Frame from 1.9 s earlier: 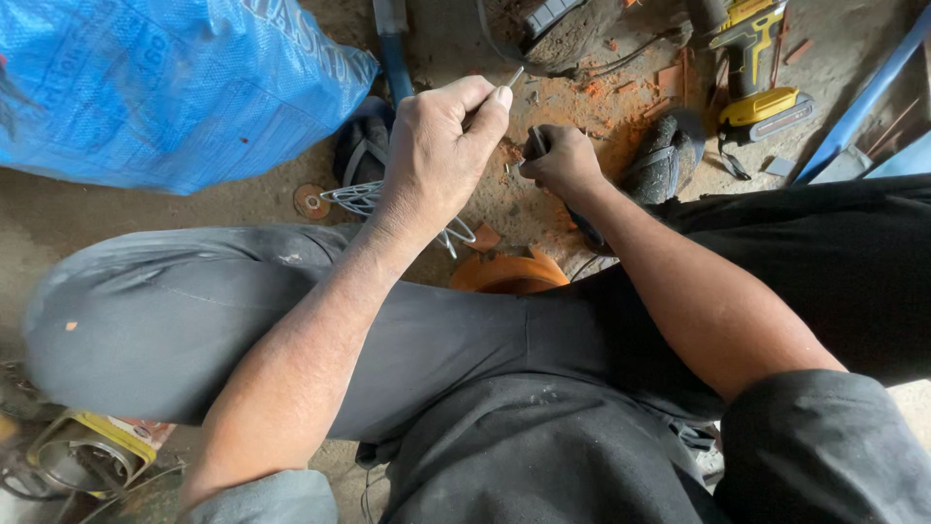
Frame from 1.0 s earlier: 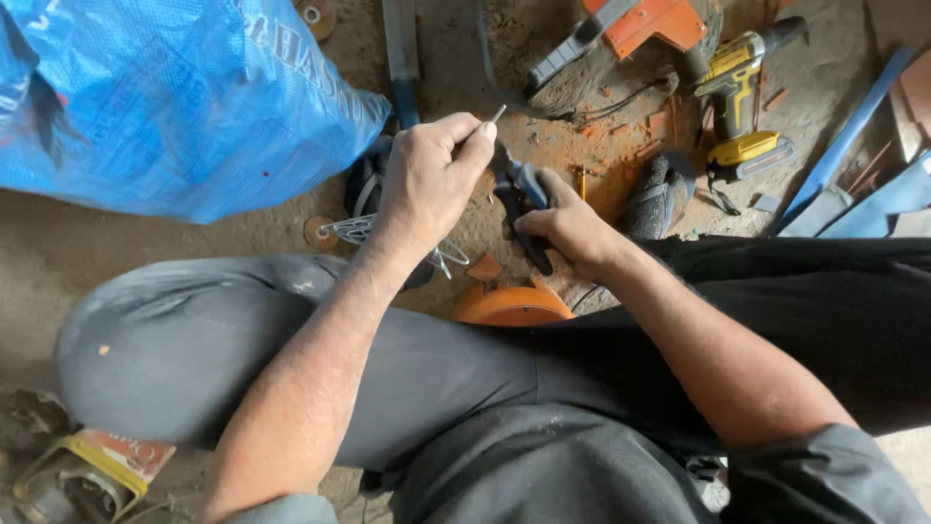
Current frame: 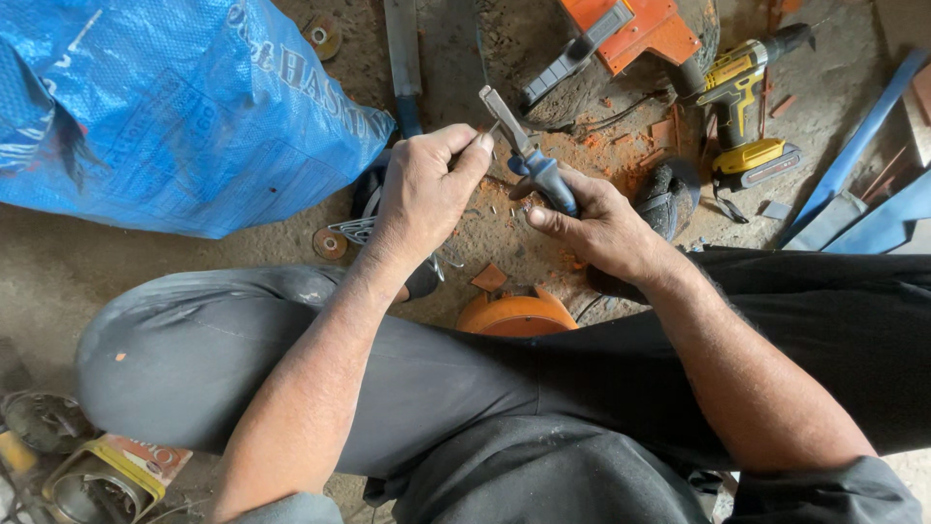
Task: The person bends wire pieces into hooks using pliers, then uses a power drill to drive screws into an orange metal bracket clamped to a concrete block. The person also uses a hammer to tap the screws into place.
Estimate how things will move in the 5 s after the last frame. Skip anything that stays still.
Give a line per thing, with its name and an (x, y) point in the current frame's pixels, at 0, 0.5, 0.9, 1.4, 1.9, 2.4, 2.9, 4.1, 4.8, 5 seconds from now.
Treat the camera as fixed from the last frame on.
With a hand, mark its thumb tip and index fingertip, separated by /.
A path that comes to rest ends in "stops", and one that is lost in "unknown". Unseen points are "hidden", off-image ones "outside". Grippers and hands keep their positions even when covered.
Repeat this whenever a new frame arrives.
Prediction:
blue-handled pliers: (532, 160) (526, 172) (526, 162) (530, 169) (543, 160) (554, 197) (522, 204) (621, 127) stops
bundle of bent wire: (361, 230) (354, 234) (350, 255) (357, 209) (450, 235) (499, 269) (499, 270) (516, 265) (506, 284) (505, 281)
left hand: (487, 138)/(481, 159) (491, 151)/(487, 163) (481, 138)/(480, 155) (486, 155)/(480, 151) (481, 163)/(480, 167) (526, 217)/(530, 218) (509, 223)/(523, 212) (527, 198)/(534, 198) (532, 195)/(540, 207) (532, 195)/(538, 210)
right hand: (525, 218)/(515, 196) (525, 222)/(524, 205) (524, 197)/(553, 188) (562, 187)/(554, 174) (535, 197)/(554, 153) (531, 225)/(550, 191) (533, 232)/(534, 193) (561, 186)/(569, 149) (550, 186)/(565, 150) (550, 185)/(564, 151)

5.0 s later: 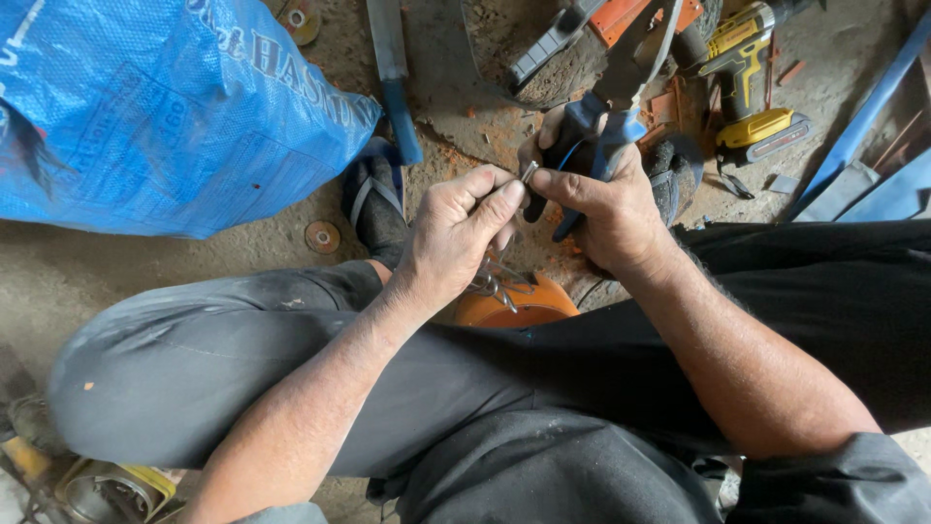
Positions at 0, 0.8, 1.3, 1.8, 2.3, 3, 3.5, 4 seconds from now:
blue-handled pliers: (608, 116) (602, 128) (521, 187) (518, 172) (528, 152) (513, 181) stops
bundle of bent wire: (492, 284) (493, 299) (458, 278) (445, 264) (436, 272) (427, 272) (338, 255) (425, 280)
left hand: (517, 191)/(525, 206) (525, 194)/(525, 216) (481, 156)/(472, 181) (471, 149)/(466, 179) (470, 153)/(467, 179) (467, 147)/(452, 177) (471, 158)/(468, 175) (464, 153)/(464, 166)
right hand: (535, 182)/(549, 143) (541, 188)/(547, 149) (529, 208)/(531, 187) (532, 189)/(532, 180) (519, 198)/(532, 171) (510, 230)/(505, 206) (507, 230)/(518, 215) (508, 212)/(539, 206)

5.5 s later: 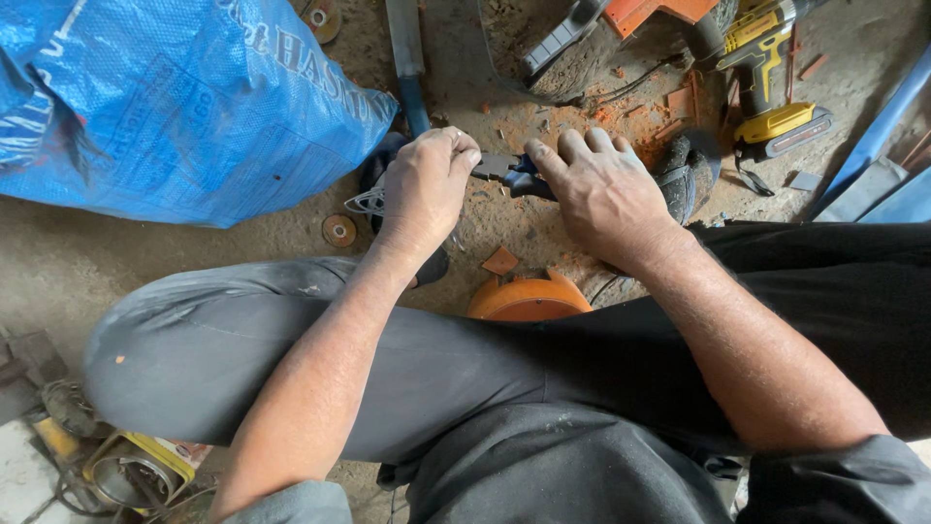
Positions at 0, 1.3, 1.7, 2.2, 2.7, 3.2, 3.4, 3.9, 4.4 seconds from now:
blue-handled pliers: (518, 173) (568, 125) (611, 111) (636, 104) (630, 109) (628, 113) (627, 115) (618, 116) (535, 154)
bundle of bent wire: (368, 201) (515, 206) (500, 233) (391, 200) (497, 261) (512, 236) (499, 272) (508, 250) (366, 238)
left hand: (477, 150)/(471, 153) (491, 168)/(517, 158) (490, 159)/(490, 140) (508, 155)/(515, 151) (526, 161)/(523, 168) (532, 161)/(530, 173) (532, 162)/(533, 174) (527, 163)/(531, 174) (474, 130)/(472, 147)
right hand: (570, 192)/(537, 141) (546, 161)/(556, 145) (551, 159)/(560, 143) (562, 147)/(581, 117) (555, 143)/(573, 122) (553, 148)/(573, 125) (552, 150)/(569, 124) (547, 151)/(564, 127) (531, 187)/(536, 167)

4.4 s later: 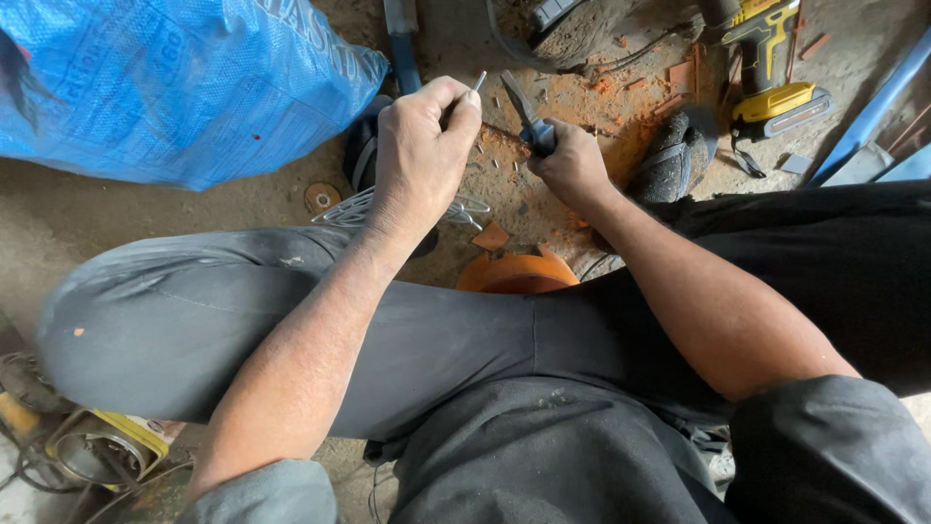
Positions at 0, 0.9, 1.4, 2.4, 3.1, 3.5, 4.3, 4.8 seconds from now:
blue-handled pliers: (532, 128) (519, 111) (501, 119) (513, 119) (510, 141) (545, 100) (581, 93) (610, 86)
bundle of bent wire: (356, 211) (349, 209) (341, 199) (334, 216) (350, 168) (472, 167) (507, 165) (496, 166)
left hand: (474, 96)/(472, 114) (465, 90)/(465, 106) (465, 90)/(457, 109) (438, 81)/(442, 96) (469, 112)/(461, 117) (480, 112)/(483, 117) (479, 132)/(507, 104) (473, 124)/(482, 127)
right hand: (528, 163)/(533, 142) (514, 160)/(502, 135) (509, 175)/(508, 155) (514, 160)/(531, 152) (548, 158)/(541, 140) (528, 149)/(546, 96) (543, 135)/(547, 110) (560, 126)/(566, 97)

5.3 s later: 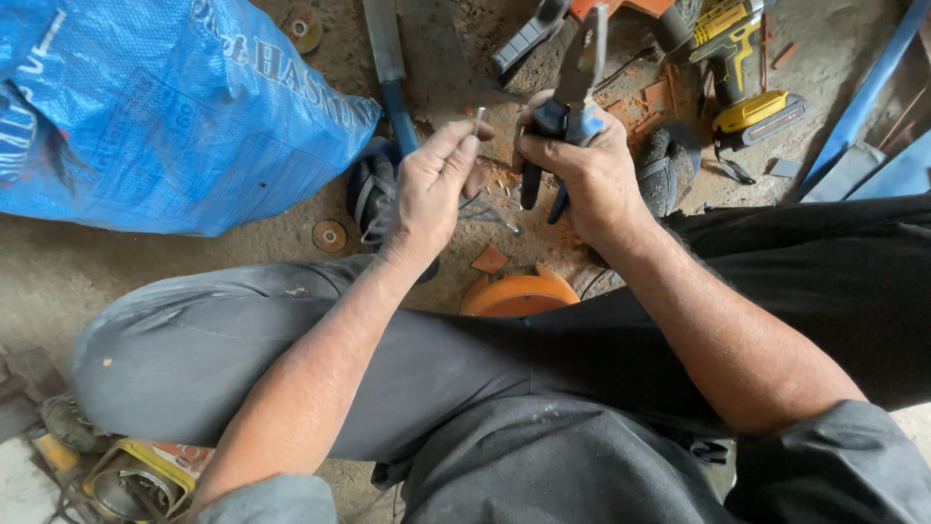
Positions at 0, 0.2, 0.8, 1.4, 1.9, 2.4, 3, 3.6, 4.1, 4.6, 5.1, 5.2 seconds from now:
blue-handled pliers: (572, 114) (573, 115) (572, 112) (570, 116) (567, 121) (510, 153) (519, 128) (480, 153) (485, 154) (487, 159) (502, 159) (508, 133)
bundle of bent wire: (483, 213) (386, 233) (381, 233) (378, 227) (374, 231) (335, 229) (326, 230) (325, 229) (320, 236) (316, 212) (326, 213) (436, 176)
left hand: (475, 144)/(492, 140) (492, 152)/(499, 153) (497, 155)/(503, 167) (497, 155)/(500, 170) (497, 159)/(491, 193) (451, 128)/(435, 169) (440, 125)/(433, 168) (444, 126)/(429, 161) (446, 136)/(434, 163) (440, 132)/(435, 120) (430, 128)/(429, 133) (435, 137)/(436, 143)
right hand: (526, 146)/(529, 124) (519, 146)/(531, 116) (513, 144)/(530, 109) (513, 146)/(529, 111) (510, 153)/(525, 116) (505, 179)/(508, 166) (498, 177)/(504, 160) (476, 194)/(481, 178) (481, 189)/(497, 186) (500, 182)/(514, 165) (521, 161)/(521, 135) (515, 160)/(520, 133)

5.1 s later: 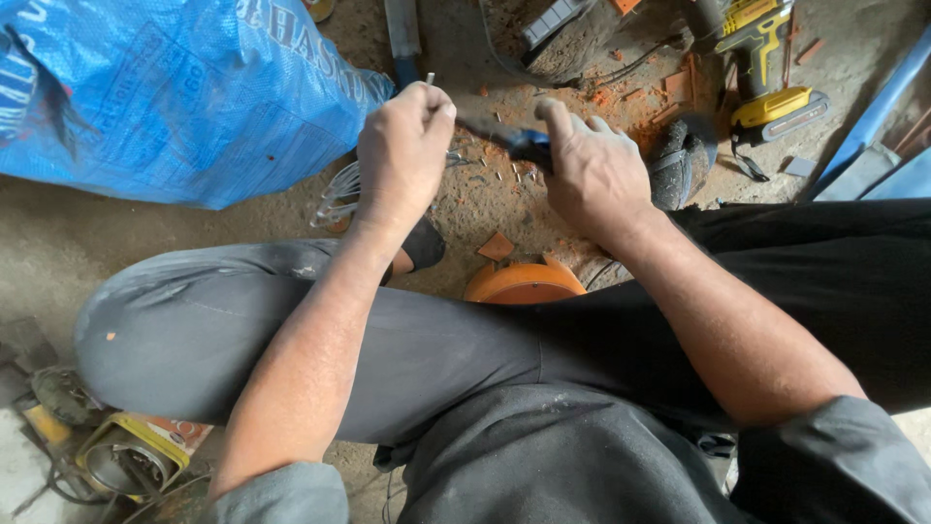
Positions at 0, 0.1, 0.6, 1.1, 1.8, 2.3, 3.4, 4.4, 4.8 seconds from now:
blue-handled pliers: (524, 144) (532, 118) (530, 122) (584, 78) (626, 63) (622, 71) (615, 78) (544, 93) (507, 133)
bundle of bent wire: (342, 192) (456, 159) (483, 191) (504, 140) (407, 197) (401, 203) (394, 204) (341, 205) (341, 205)
left hand: (453, 108)/(450, 114) (457, 118)/(457, 125) (500, 151)/(500, 158) (478, 140)/(501, 122) (518, 138)/(528, 123) (525, 141)/(522, 153) (523, 146)/(520, 160) (466, 104)/(458, 130) (463, 106)/(458, 132)
right hand: (542, 147)/(544, 121) (537, 146)/(544, 118) (506, 166)/(526, 139) (536, 139)/(544, 122) (559, 124)/(569, 91) (547, 131)/(563, 94) (542, 136)/(555, 98) (524, 148)/(535, 135) (498, 178)/(497, 171)

